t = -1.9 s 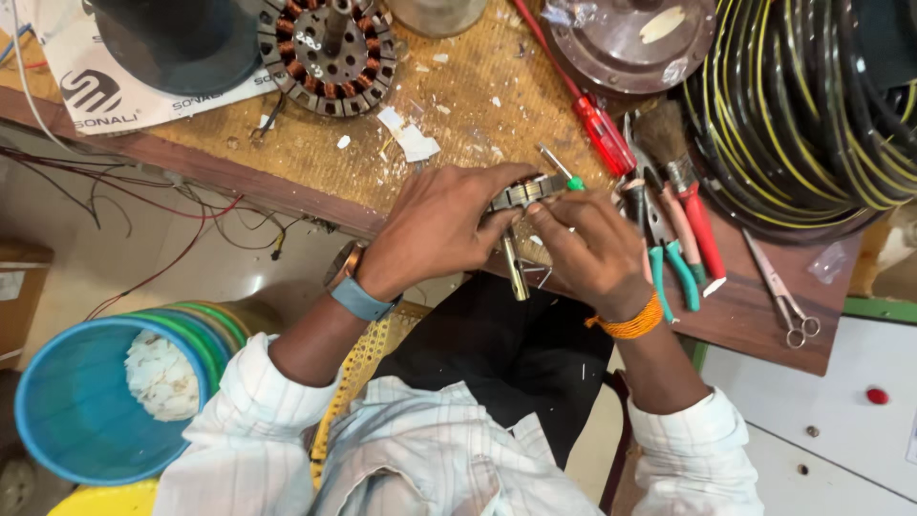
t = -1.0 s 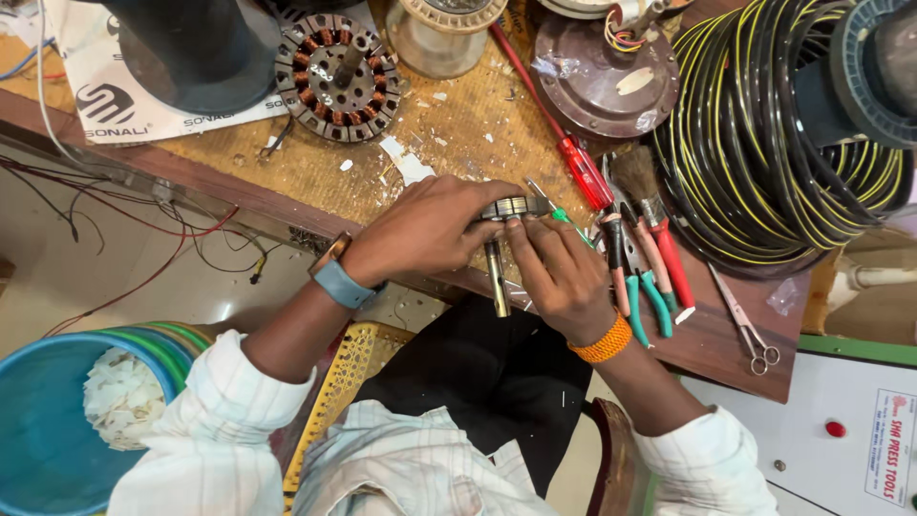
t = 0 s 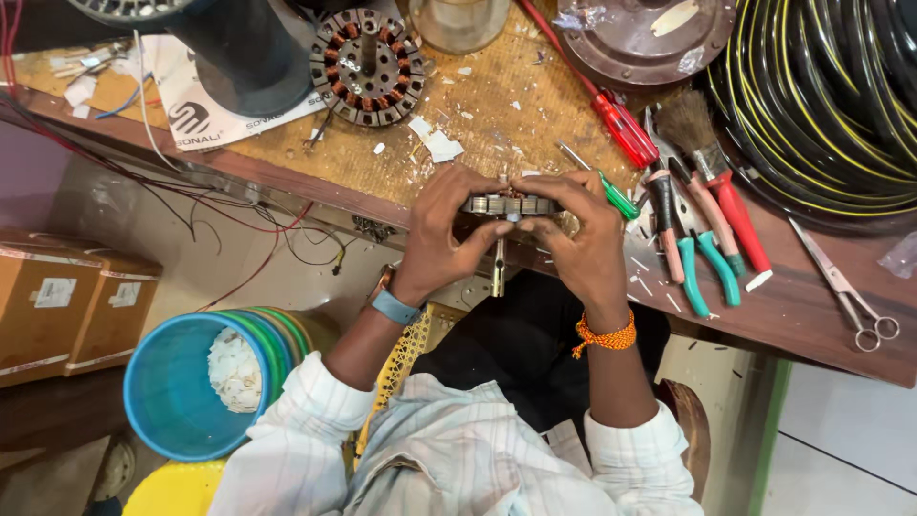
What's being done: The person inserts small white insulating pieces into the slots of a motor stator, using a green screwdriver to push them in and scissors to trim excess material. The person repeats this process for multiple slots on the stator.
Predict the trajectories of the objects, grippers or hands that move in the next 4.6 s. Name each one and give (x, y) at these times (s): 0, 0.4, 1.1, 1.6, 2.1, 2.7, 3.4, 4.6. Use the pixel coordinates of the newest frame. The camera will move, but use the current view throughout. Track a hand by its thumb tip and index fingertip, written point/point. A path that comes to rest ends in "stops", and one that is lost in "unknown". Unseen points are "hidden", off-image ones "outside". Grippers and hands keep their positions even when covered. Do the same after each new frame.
copper-wound motor stator with shaft: (509, 206) (512, 215) (509, 223) (509, 226) (511, 227) (511, 189) (494, 171) (557, 208)
green-handled screwdriver: (605, 186) (605, 186) (605, 186) (605, 186) (605, 186) (605, 186) (605, 186) (686, 271)
left hand: (511, 224)/(495, 186) (512, 229)/(498, 199) (519, 258)/(503, 224) (508, 262)/(502, 220) (517, 254)/(502, 232) (492, 207)/(473, 173) (481, 202)/(455, 163) (531, 223)/(552, 195)
right hand: (515, 225)/(521, 183) (526, 228)/(525, 193) (534, 258)/(527, 220) (540, 255)/(536, 218) (548, 259)/(544, 227) (542, 214)/(556, 193) (615, 203)/(634, 181) (649, 267)/(715, 241)

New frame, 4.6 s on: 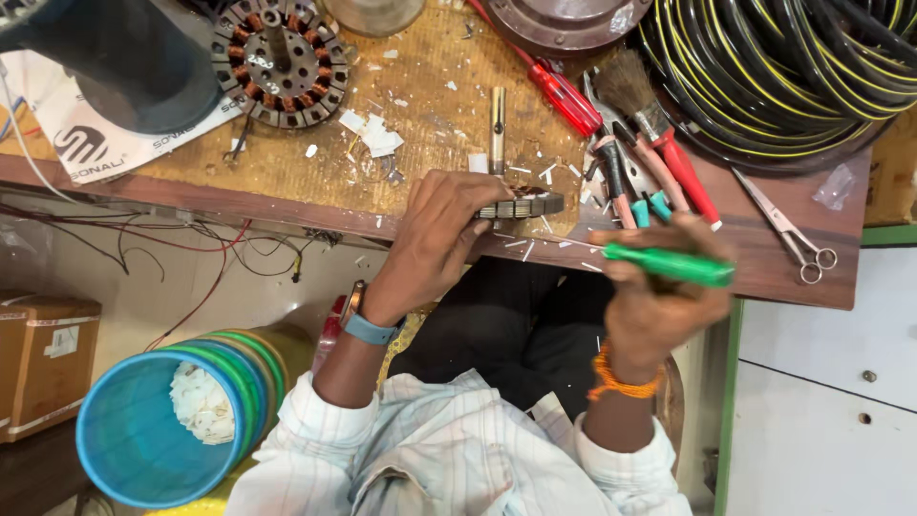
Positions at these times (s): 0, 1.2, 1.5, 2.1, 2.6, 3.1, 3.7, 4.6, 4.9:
copper-wound motor stator with shaft: (509, 205) (503, 189) (505, 172) (493, 161) (483, 155) (511, 209) (505, 228) stops
green-handled screwdriver: (645, 259) (599, 251) (607, 233) (565, 195) (542, 192) (595, 304) (549, 138) (550, 150) (550, 150)
left hand: (484, 223)/(501, 193) (483, 209)/(495, 165) (490, 197)/(498, 141) (486, 169)/(485, 118) (472, 160)/(472, 114) (480, 240)/(523, 197) (485, 260)/(474, 156) (491, 263)/(484, 168) (495, 259)/(479, 163)
right hand: (609, 255)/(671, 220) (577, 228)/(587, 223) (597, 243)/(622, 217) (559, 206)/(577, 184) (528, 197)/(547, 181) (555, 277)/(542, 254) (572, 164)/(574, 146) (532, 264)/(532, 226) (528, 244)/(533, 228)

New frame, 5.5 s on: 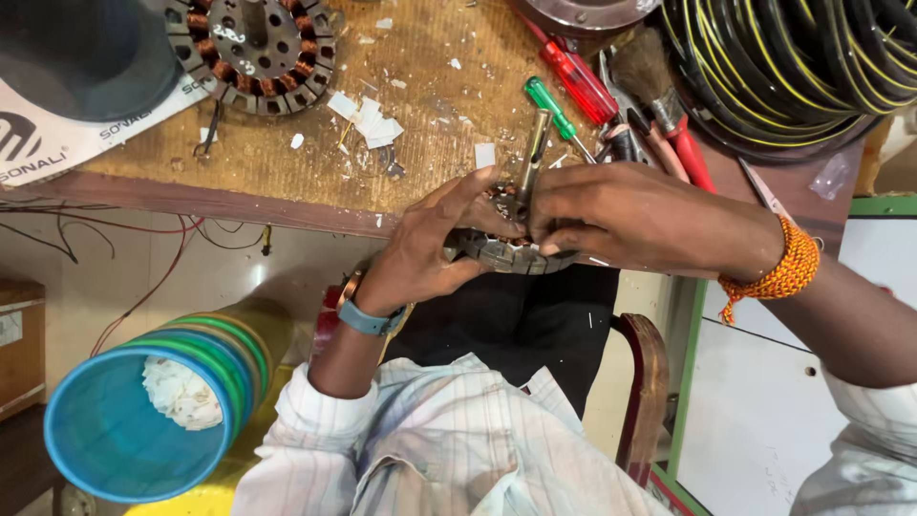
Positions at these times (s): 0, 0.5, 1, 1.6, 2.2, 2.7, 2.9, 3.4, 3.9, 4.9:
copper-wound motor stator with shaft: (517, 234) (515, 225) (498, 145) (498, 140) (522, 162) (523, 167) (525, 161) (514, 170) (529, 163) (531, 163)
small white insulating piece: hidden (555, 141) (683, 198) (746, 246) (524, 196) (528, 207) (528, 203) (517, 200) (574, 184) (546, 175)
left hand: (499, 262)/(490, 162) (493, 257)/(490, 153) (472, 145)/(466, 82) (495, 146)/(474, 69) (510, 186)/(493, 76) (501, 187)/(518, 130) (504, 184)/(518, 147) (510, 193)/(514, 142) (517, 194)/(515, 147) (534, 185)/(536, 125)
right hand: (561, 251)/(553, 233) (578, 136)/(579, 133) (689, 205)/(689, 171) (746, 251)/(750, 232) (531, 188)/(536, 190) (531, 190)/(542, 195) (536, 194)/(542, 196) (525, 191)/(534, 195) (582, 171)/(593, 171) (562, 174)/(566, 172)

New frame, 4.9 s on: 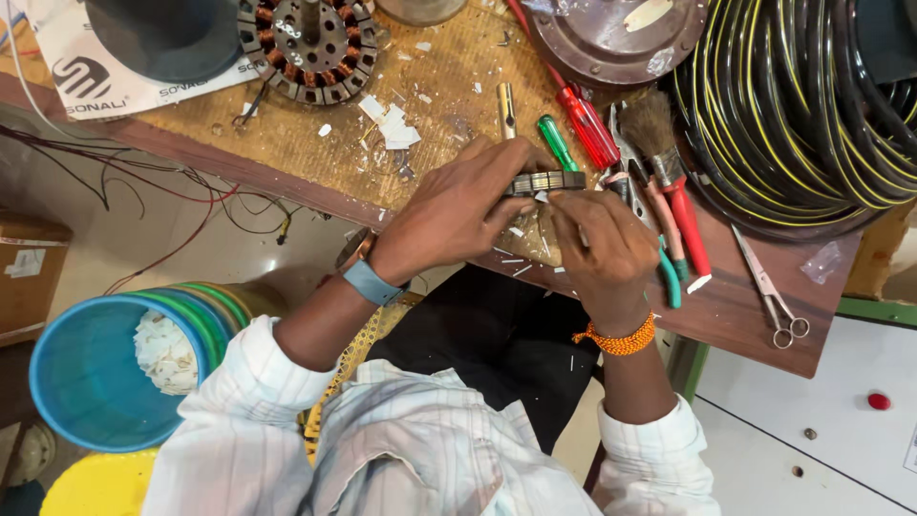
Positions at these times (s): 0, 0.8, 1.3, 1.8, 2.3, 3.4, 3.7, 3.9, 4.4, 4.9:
copper-wound motor stator with shaft: (530, 183) (534, 186) (535, 183) (538, 182) (537, 188) (536, 188) (533, 204) (544, 202) (529, 225) (531, 220)
small white insulating piece: (542, 196) (540, 199) (541, 196) (542, 195) (544, 199) (538, 202) (534, 217) (543, 213) (522, 239) hidden
left hand: (530, 205)/(539, 150) (523, 211)/(527, 147) (526, 208)/(525, 155) (527, 208)/(528, 161) (530, 212)/(531, 159) (523, 220)/(556, 166) (521, 233)/(571, 174) (527, 225)/(559, 170) (523, 247)/(529, 196) (533, 238)/(526, 196)
right hand: (556, 199)/(559, 196) (548, 203)/(550, 201) (553, 203)/(550, 199) (554, 199)/(550, 198) (546, 209)/(548, 199) (556, 213)/(548, 202) (539, 221)/(565, 216) (553, 222)/(606, 191) (544, 253)/(545, 203) (538, 237)/(561, 198)

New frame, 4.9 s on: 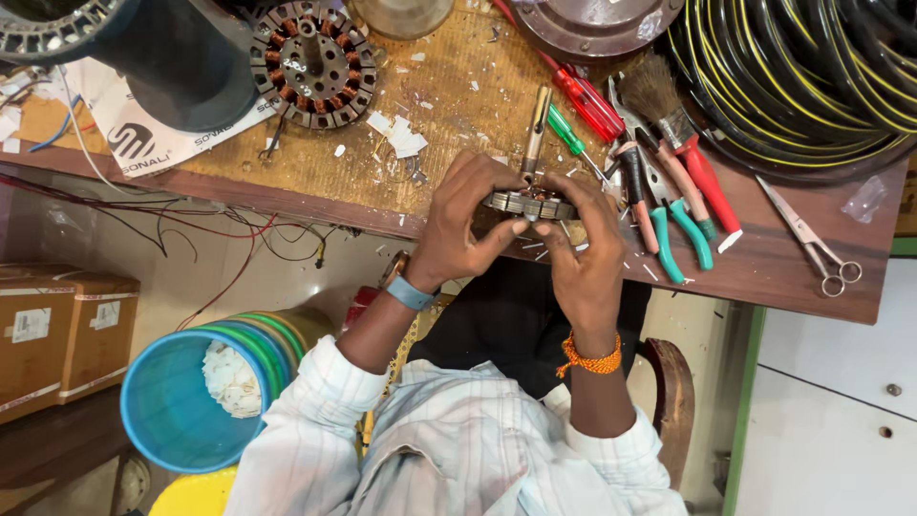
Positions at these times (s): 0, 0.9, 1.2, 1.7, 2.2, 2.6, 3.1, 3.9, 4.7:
copper-wound motor stator with shaft: (527, 205) (522, 214) (521, 216) (518, 211) (524, 201) (525, 196) (528, 211) (513, 217) (520, 183)
left hand: (531, 223)/(517, 182) (526, 246)/(514, 214) (520, 248)/(509, 217) (510, 227)/(505, 187) (517, 214)/(523, 174) (517, 216)/(523, 181) (514, 220)/(514, 200) (506, 251)/(498, 199) (511, 208)/(500, 144)
right hand: (540, 221)/(555, 178) (543, 247)/(554, 194) (545, 247)/(542, 208) (551, 226)/(548, 180) (554, 209)/(547, 175) (560, 203)/(554, 170) (564, 220)/(554, 186) (557, 235)/(544, 200) (556, 185)/(558, 146)

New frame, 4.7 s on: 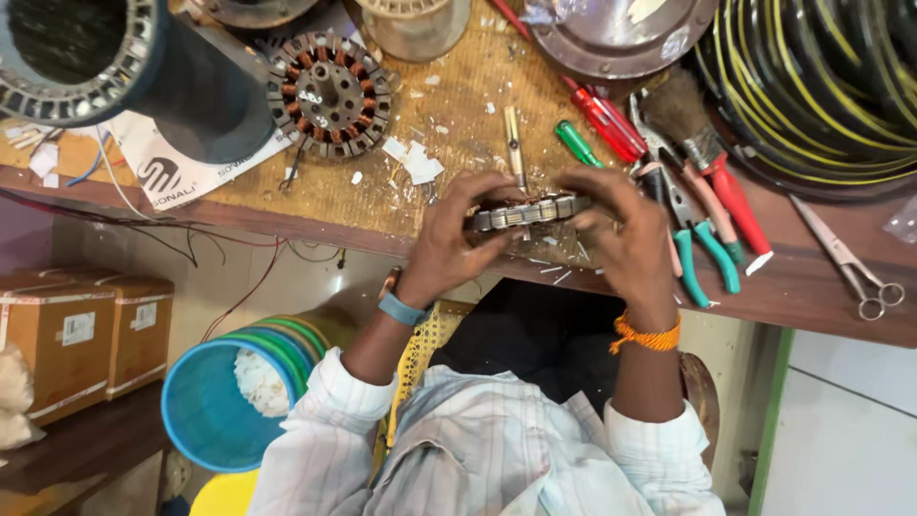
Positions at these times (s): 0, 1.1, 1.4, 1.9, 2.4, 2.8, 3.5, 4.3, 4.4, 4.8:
copper-wound motor stator with shaft: (527, 214) (525, 192) (529, 204) (541, 206) (523, 208) (533, 233) (537, 248) (533, 243) (537, 236) (533, 202)
green-handled screwdriver: (589, 158) (664, 174) (612, 180) (601, 232) (700, 234) (738, 259) (643, 326) (611, 261) (650, 270) (725, 286)
left hand: (518, 238)/(506, 176) (526, 197)/(502, 167) (537, 219)/(518, 185) (546, 220)/(542, 187) (524, 234)/(519, 187) (516, 260)/(528, 225) (508, 281)/(548, 254) (511, 268)/(546, 229) (509, 262)/(544, 222) (529, 218)/(522, 184)
right hand: (565, 216)/(568, 176) (641, 199)/(670, 164) (571, 195)/(610, 174) (569, 235)/(594, 225) (694, 258)/(710, 224) (749, 291)/(739, 247) (611, 316)/(651, 309) (576, 259)/(604, 246) (614, 261)/(636, 247) (742, 302)/(730, 279)

